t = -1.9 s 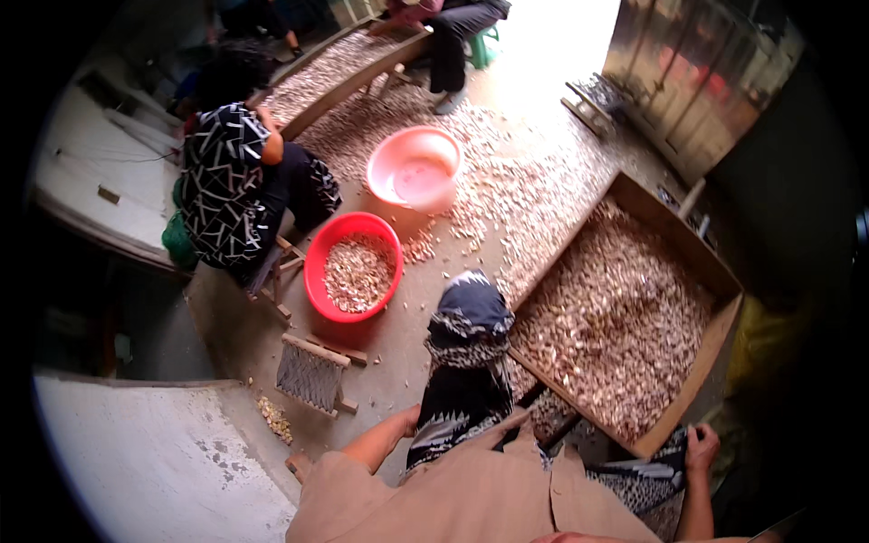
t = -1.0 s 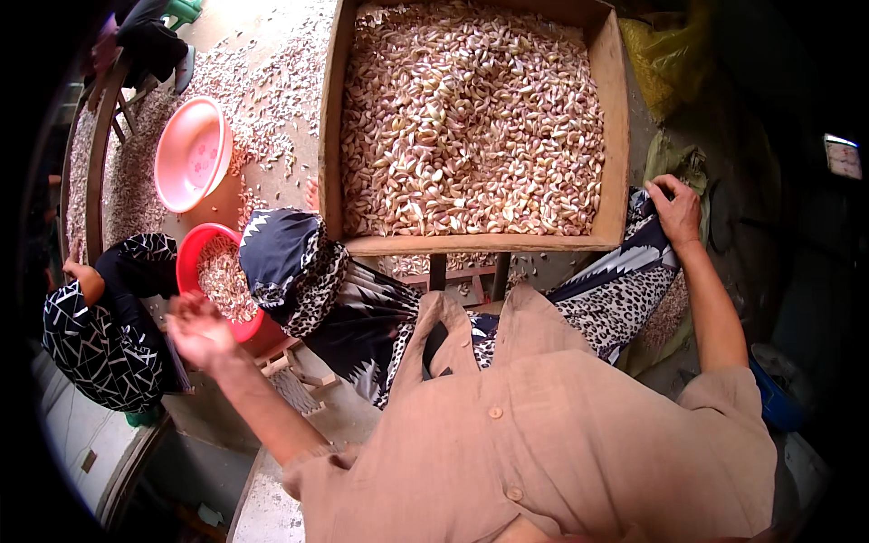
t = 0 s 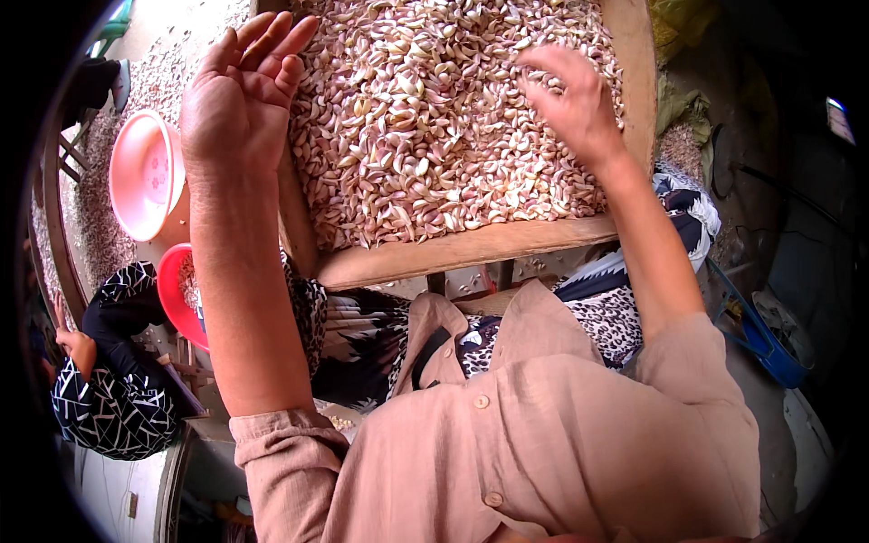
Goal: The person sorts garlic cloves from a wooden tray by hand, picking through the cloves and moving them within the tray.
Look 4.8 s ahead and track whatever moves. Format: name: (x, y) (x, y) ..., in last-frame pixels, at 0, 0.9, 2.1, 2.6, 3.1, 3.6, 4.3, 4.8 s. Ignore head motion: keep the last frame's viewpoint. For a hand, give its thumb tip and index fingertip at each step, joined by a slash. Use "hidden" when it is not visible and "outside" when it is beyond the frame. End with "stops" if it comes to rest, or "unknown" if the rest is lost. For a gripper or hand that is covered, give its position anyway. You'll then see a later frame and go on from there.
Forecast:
left hand: (229, 37)/(273, 19) (256, 15)/(287, 4) (242, 17)/(274, 5) (237, 12)/(267, 1) (209, 19)/outside (206, 23)/(239, 1) (214, 12)/outside (204, 20)/outside
right hand: (529, 80)/(526, 62) (520, 163)/(509, 146) (367, 228)/(362, 218) (399, 60)/(393, 50) (544, 159)/(548, 106) (439, 212)/(412, 205) (537, 53)/(536, 21) (520, 189)/(510, 156)

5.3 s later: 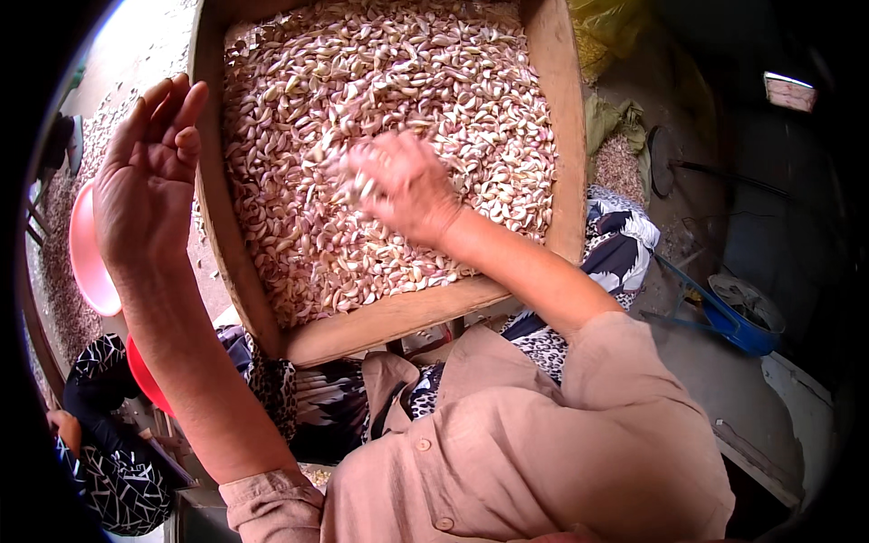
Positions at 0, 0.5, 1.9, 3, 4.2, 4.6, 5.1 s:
left hand: (143, 113)/(172, 88) (188, 113)/(218, 100) (414, 134)/(417, 125) (364, 118)/(329, 93) (315, 240)/(256, 228) (338, 241)/(295, 216) (318, 233)/(299, 215)
right hand: (368, 194)/(365, 161) (464, 179)/(503, 179) (535, 91)/(532, 82) (562, 71)/(558, 65) (535, 76)/(534, 72) (522, 85)/(520, 78) (524, 86)/(522, 79)

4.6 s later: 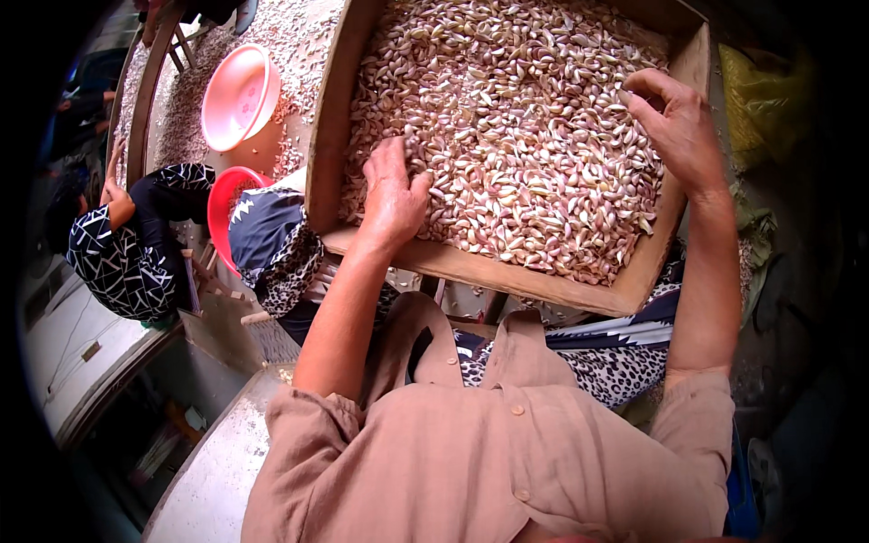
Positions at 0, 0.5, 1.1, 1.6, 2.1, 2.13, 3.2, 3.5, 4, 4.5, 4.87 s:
left hand: (423, 173)/(398, 136) (408, 156)/(400, 135) (415, 149)/(414, 135) (438, 136)/(437, 125) (453, 135)/(451, 123) (453, 135)/(451, 123) (453, 135)/(454, 124) (469, 126)/(466, 121) (454, 100)/(432, 67) (449, 48)/(416, 18) (612, 100)/(606, 65)
right hand: (631, 94)/(633, 90) (632, 95)/(635, 92) (626, 100)/(629, 96) (620, 104)/(622, 97) (606, 113)/(605, 101) (605, 114)/(603, 102) (581, 133)/(587, 123) (547, 134)/(545, 130) (589, 84)/(560, 117) (729, 78)/(700, 94) (726, 72)/(710, 107)

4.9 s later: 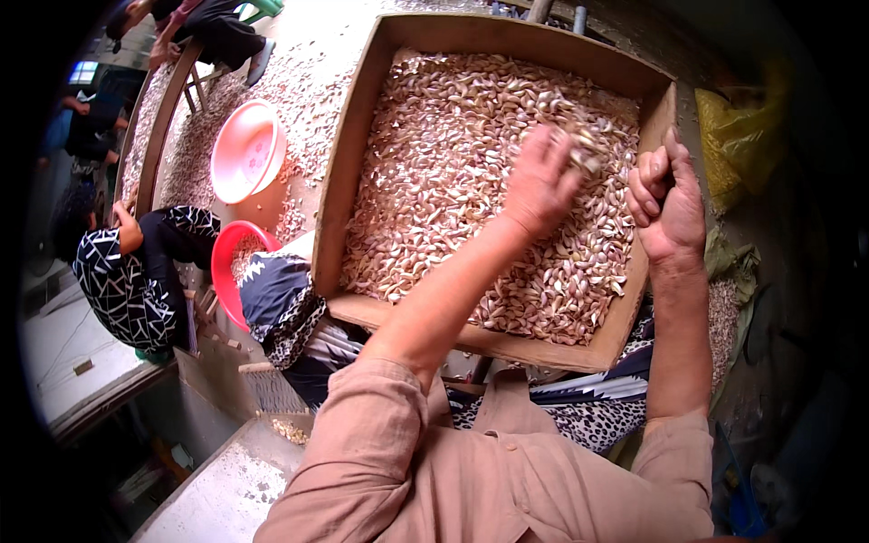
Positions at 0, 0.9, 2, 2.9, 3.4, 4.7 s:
left hand: (580, 172)/(575, 138) (409, 282)/(371, 242) (503, 212)/(500, 170) (390, 292)/(368, 258) (449, 257)/(431, 230) (451, 307)/(448, 298)
right hand: (679, 134)/(664, 172) (642, 129)/(632, 158) (635, 134)/(627, 163) (622, 138)/(612, 159) (613, 140)/(600, 157) (619, 135)/(600, 143)

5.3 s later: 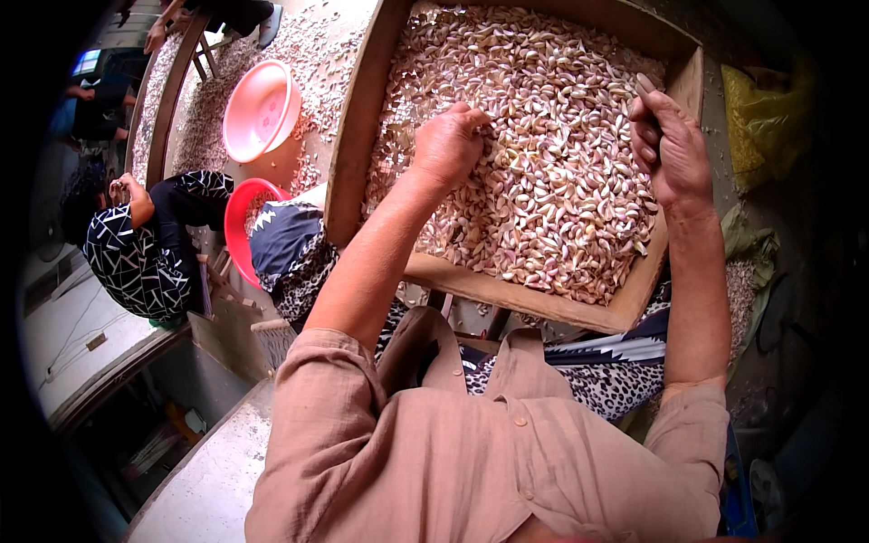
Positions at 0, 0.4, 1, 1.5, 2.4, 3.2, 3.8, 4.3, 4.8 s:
garlic clove: hidden (490, 137) (471, 141) (499, 175) (515, 185) (519, 183) (466, 238) (513, 234) (529, 229)
left hand: (478, 139)/(486, 123) (489, 137)/(492, 128) (471, 140)/(474, 139) (496, 178)/(495, 172) (513, 191)/(517, 186) (519, 186)/(519, 185) (464, 240)/(464, 237) (507, 252)/(510, 241) (524, 232)/(525, 227)
right hand: (650, 89)/(635, 106) (641, 91)/(626, 107) (629, 92)/(617, 119) (624, 98)/(613, 123) (535, 163)/(532, 172) (524, 183)/(522, 180) (608, 110)/(593, 106) (629, 81)/(634, 117) (591, 118)/(590, 144)

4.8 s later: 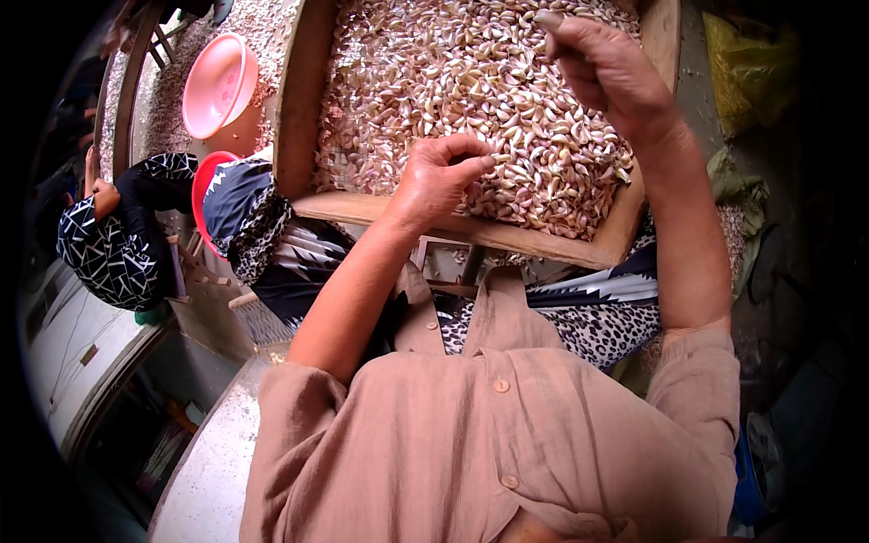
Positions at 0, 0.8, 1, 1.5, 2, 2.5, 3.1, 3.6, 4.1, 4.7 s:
garlic clove: (496, 159) (462, 134) (449, 132) (478, 158) (448, 153) (441, 167) (453, 128) (407, 151) (204, 254) (264, 265)
left hand: (490, 162)/(491, 157) (459, 134)/(467, 131) (448, 137)/(455, 137) (476, 159)/(479, 162) (439, 156)/(449, 153) (431, 173)/(442, 148) (439, 125)/(477, 121) (352, 131)/(378, 141) (189, 249)/(198, 239) (249, 260)/(258, 250)
right hand: (552, 25)/(553, 53) (474, 131)/(485, 141) (491, 119)/(504, 130) (499, 95)/(505, 108) (510, 62)/(505, 80) (538, 37)/(521, 50) (460, 114)/(456, 112) (524, 42)/(513, 48) (510, 84)/(508, 67) (516, 90)/(515, 80)

